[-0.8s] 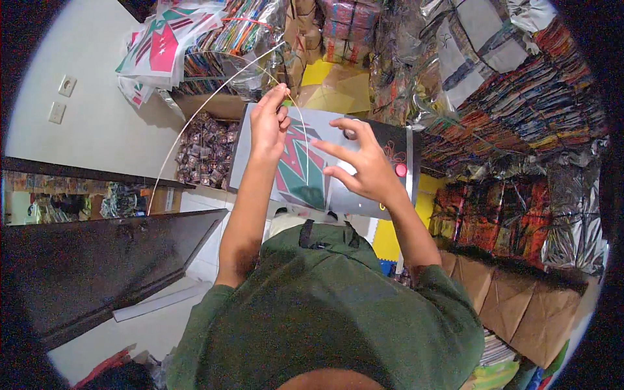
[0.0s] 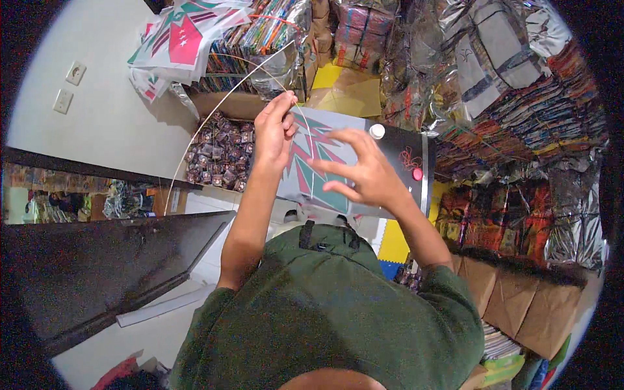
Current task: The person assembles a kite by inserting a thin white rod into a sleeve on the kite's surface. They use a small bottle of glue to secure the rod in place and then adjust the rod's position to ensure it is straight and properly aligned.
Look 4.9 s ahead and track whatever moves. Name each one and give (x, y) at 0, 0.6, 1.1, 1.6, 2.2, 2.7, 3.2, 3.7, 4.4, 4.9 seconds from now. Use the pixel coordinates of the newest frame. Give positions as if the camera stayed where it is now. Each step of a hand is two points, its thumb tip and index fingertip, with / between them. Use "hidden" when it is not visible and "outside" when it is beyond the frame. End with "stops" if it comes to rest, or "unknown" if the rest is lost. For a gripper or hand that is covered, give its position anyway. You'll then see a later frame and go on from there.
kite frame of thin crossed rods: (259, 66) (248, 62) (242, 61) (237, 59) (253, 63) (307, 56) (388, 159) (359, 168) (275, 155) (225, 126)
left hand: (288, 97)/(292, 94) (271, 96)/(278, 95) (262, 98)/(269, 96) (255, 95)/(263, 92) (274, 94)/(282, 93) (326, 95)/(331, 96) (359, 194)/(360, 196) (322, 188)/(327, 189) (299, 147)/(297, 143) (247, 132)/(250, 128)
right hand: (327, 189)/(314, 165) (292, 177)/(281, 153) (275, 182)/(267, 157) (267, 184)/(262, 159) (283, 222)/(277, 196) (359, 210)/(355, 190) (408, 119)/(419, 102) (392, 117)/(404, 107) (332, 137)/(343, 140) (374, 152)/(384, 139)

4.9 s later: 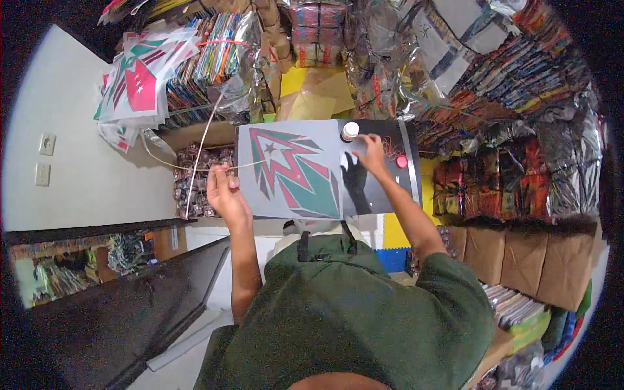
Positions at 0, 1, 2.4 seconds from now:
kite frame of thin crossed rods: (195, 170) (207, 193) (183, 166)
left hand: (218, 170)/(220, 165) (230, 193)/(231, 188) (219, 176)/(220, 173)
right hand: (352, 151)/(360, 135) (350, 138)/(352, 133) (255, 195)/(256, 166)

